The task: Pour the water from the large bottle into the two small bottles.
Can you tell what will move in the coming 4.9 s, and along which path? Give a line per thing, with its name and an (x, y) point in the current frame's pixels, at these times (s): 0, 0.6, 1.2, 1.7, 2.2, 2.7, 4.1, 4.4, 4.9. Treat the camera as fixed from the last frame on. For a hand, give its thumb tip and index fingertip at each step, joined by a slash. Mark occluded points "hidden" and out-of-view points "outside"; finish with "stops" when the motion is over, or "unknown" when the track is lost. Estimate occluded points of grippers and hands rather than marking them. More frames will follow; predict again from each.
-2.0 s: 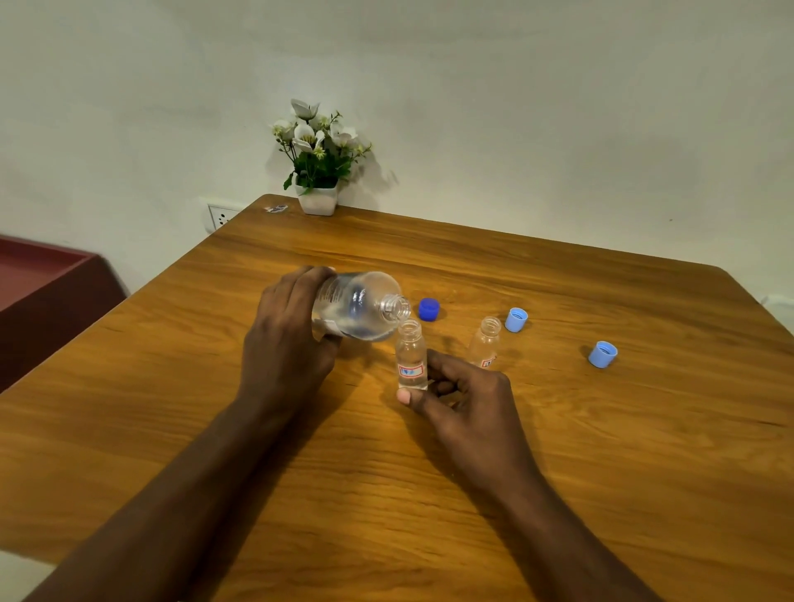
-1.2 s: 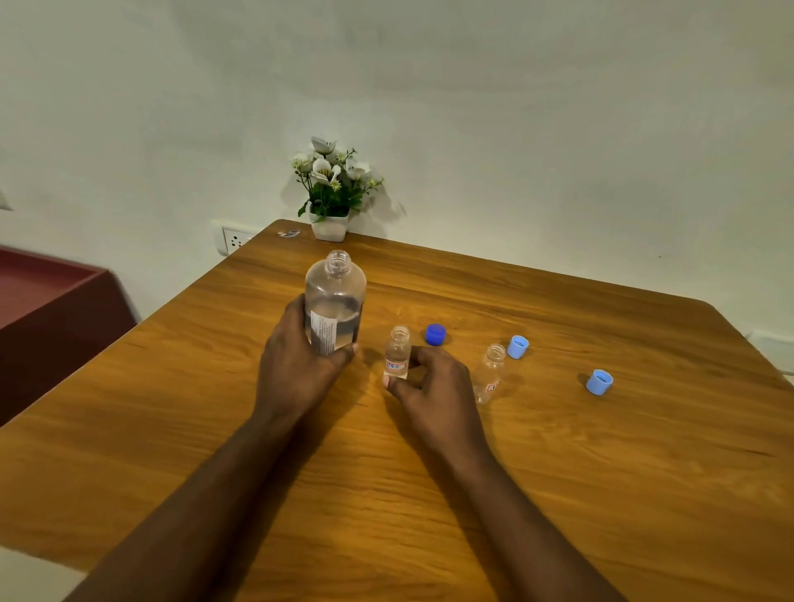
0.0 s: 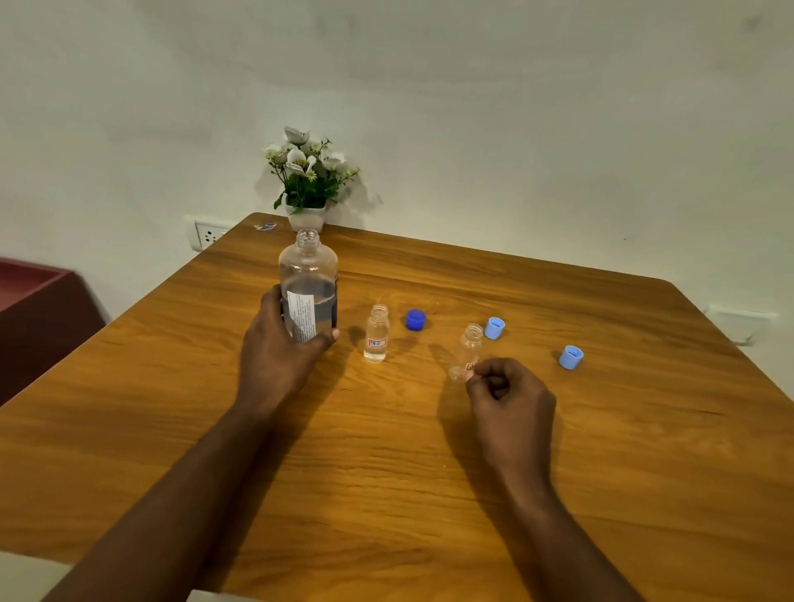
small clear bottle: (466, 353) (467, 354) (367, 365) (362, 354) stops
left hand: (341, 330)/(288, 279) (341, 331)/(288, 281) (338, 328)/(291, 285) (316, 324)/(273, 272) (309, 326)/(276, 272) (302, 324)/(279, 270) (287, 305)/(270, 255) (284, 303)/(269, 255) (277, 301)/(270, 253)
right hand: (471, 374)/(471, 367) (448, 369)/(463, 351) (353, 389)/(357, 357) (350, 387)/(357, 366) (352, 383)/(355, 357) (355, 381)/(356, 365) (352, 385)/(355, 372) (353, 385)/(358, 381) (353, 387)/(357, 369)

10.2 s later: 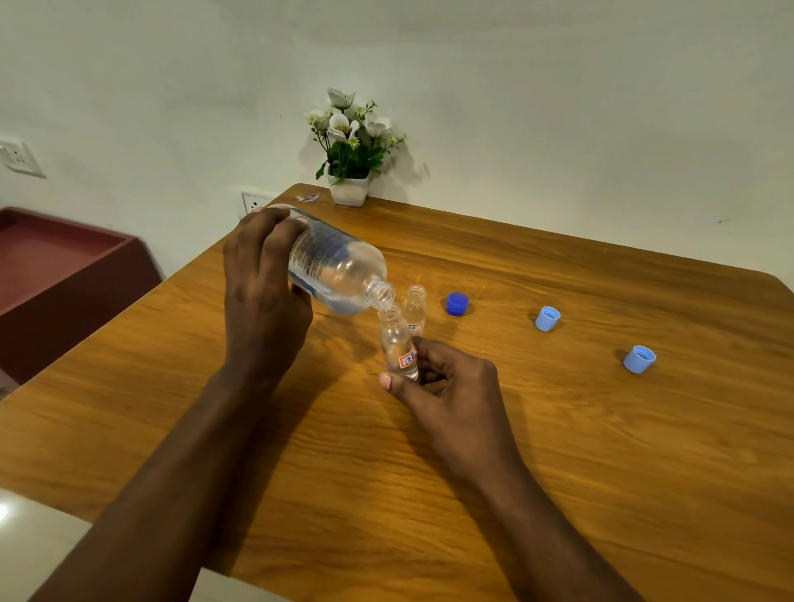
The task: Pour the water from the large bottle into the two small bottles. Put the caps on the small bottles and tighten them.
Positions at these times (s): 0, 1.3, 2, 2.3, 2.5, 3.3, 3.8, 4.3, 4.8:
large clear plastic bottle: (331, 262) (331, 261) (352, 278) (349, 275) (342, 273) (328, 262) stops
small clear bottle: (398, 344) (398, 343) (406, 337) (408, 335) (410, 341) (485, 330) stops
left hand: (305, 263)/(297, 219) (302, 265)/(296, 219) (343, 305)/(326, 245) (358, 313)/(324, 250) (362, 314)/(318, 250) (363, 308)/(309, 246) (357, 296)/(285, 252) (384, 316)/(359, 315) (463, 358)/(449, 339)
right hand: (384, 374)/(385, 350) (384, 374)/(385, 347) (389, 366)/(394, 338) (391, 365)/(396, 336) (388, 369)/(397, 339) (462, 350)/(474, 330) (464, 346)/(477, 327) (472, 360)/(508, 319) (630, 354)/(643, 346)

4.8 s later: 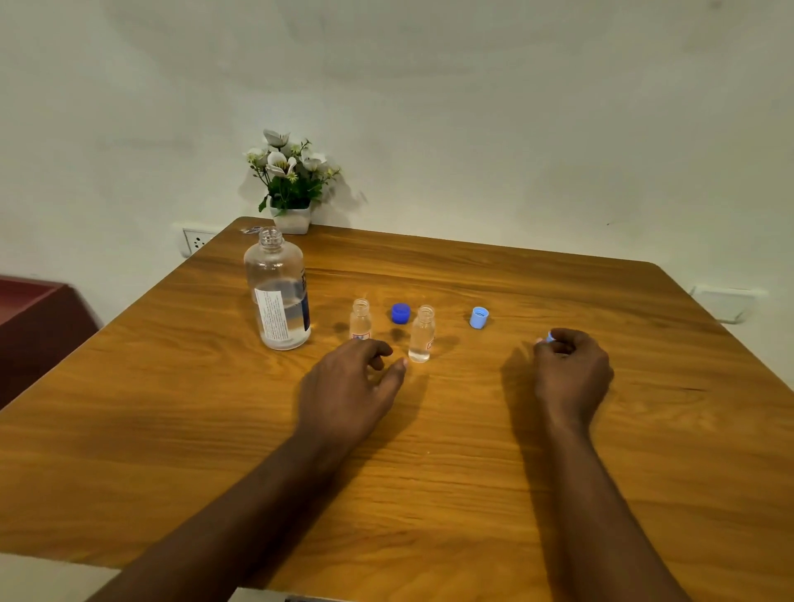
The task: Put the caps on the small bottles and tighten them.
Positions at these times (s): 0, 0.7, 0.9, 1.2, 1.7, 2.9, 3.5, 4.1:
small clear bottle: (422, 334) (422, 334) (423, 333) (424, 333) (430, 333) (444, 345) stops
light blue cap: (550, 338) (554, 340) (546, 336) (487, 316) (474, 303) (468, 318) (471, 321) (473, 325)
left hand: (406, 357)/(393, 343) (438, 350)/(412, 326) (443, 353)/(418, 331) (436, 349)/(423, 334) (437, 350)/(434, 327) (449, 359)/(441, 348) (451, 362)/(446, 343) (451, 363)/(443, 338)
right hand: (544, 338)/(554, 330) (539, 341)/(553, 349) (540, 336)/(552, 336) (483, 323)/(489, 306) (470, 317)/(477, 295) (473, 319)/(466, 304) (472, 314)/(472, 295) (471, 332)/(462, 308)

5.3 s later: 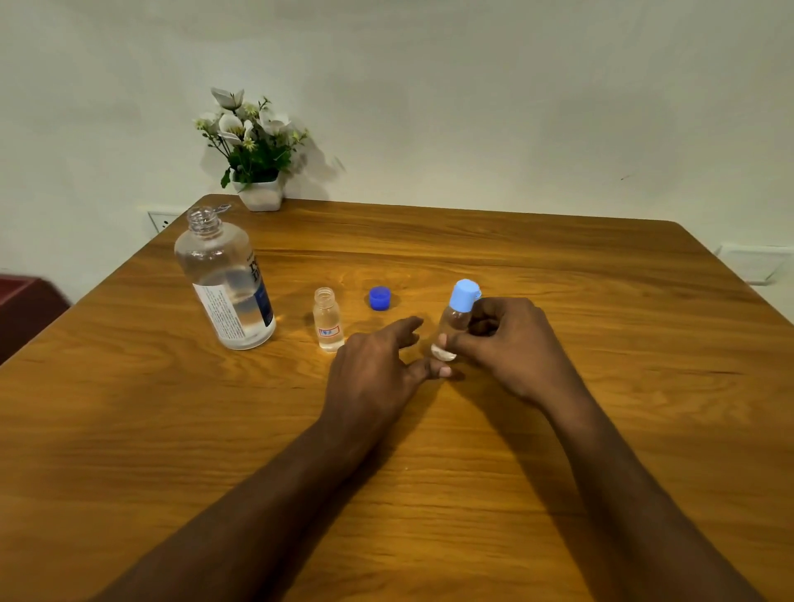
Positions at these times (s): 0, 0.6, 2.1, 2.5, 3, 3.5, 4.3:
small clear bottle: (328, 320) (328, 320) (346, 317) (367, 330) (371, 337) (376, 335) (380, 340)
small clear bottle: (452, 331) (521, 309) stops
light blue cap: hidden (468, 299) (404, 295) (389, 297) (394, 307) (398, 302) (403, 311)
light blue cap: (465, 295) (532, 278) stops
left hand: (452, 368)/(425, 313) (431, 352)/(429, 340) (358, 332)/(347, 303) (375, 345)/(371, 305) (379, 351)/(373, 303) (383, 353)/(376, 318) (385, 357)/(380, 323)
right hand: (439, 337)/(450, 324) (518, 322)/(538, 316) (396, 303)/(403, 256) (399, 300)/(383, 268) (390, 311)/(384, 289) (417, 309)/(398, 277) (405, 315)/(404, 274)

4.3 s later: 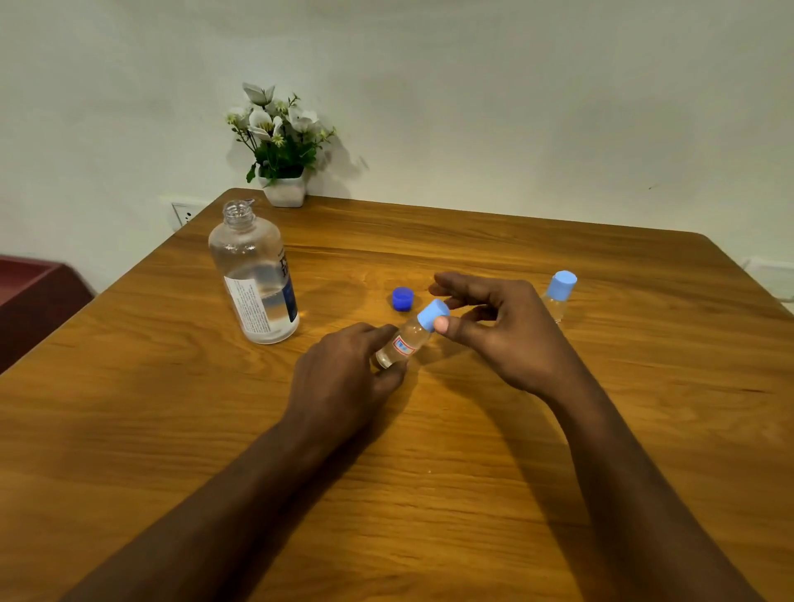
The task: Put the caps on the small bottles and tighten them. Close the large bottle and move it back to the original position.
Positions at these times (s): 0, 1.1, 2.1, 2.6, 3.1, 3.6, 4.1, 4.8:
large clear plastic bottle: (254, 276) (254, 276) (254, 276) (254, 276) (254, 276) (254, 273) (285, 279) (315, 290)
small clear bottle: (404, 341) (407, 350) (493, 302) (486, 305) stops
dark blue cap: (402, 298) (402, 298) (402, 298) (402, 298) (399, 294) (285, 196) (279, 206) (296, 209)
light blue cap: (433, 314) (433, 320) (500, 277) (490, 277) stops
left hand: (408, 359)/(404, 324) (415, 363)/(407, 327) (431, 368)/(408, 321) (406, 353)/(402, 330) (329, 324)/(329, 352) (294, 316)/(210, 276) (310, 324)/(260, 272) (340, 340)/(293, 282)
right hand: (433, 318)/(432, 277) (425, 325)/(422, 305) (476, 305)/(491, 300) (472, 325)/(472, 329) (388, 295)/(411, 291) (280, 214)/(275, 178) (291, 222)/(264, 190) (260, 242)/(320, 215)

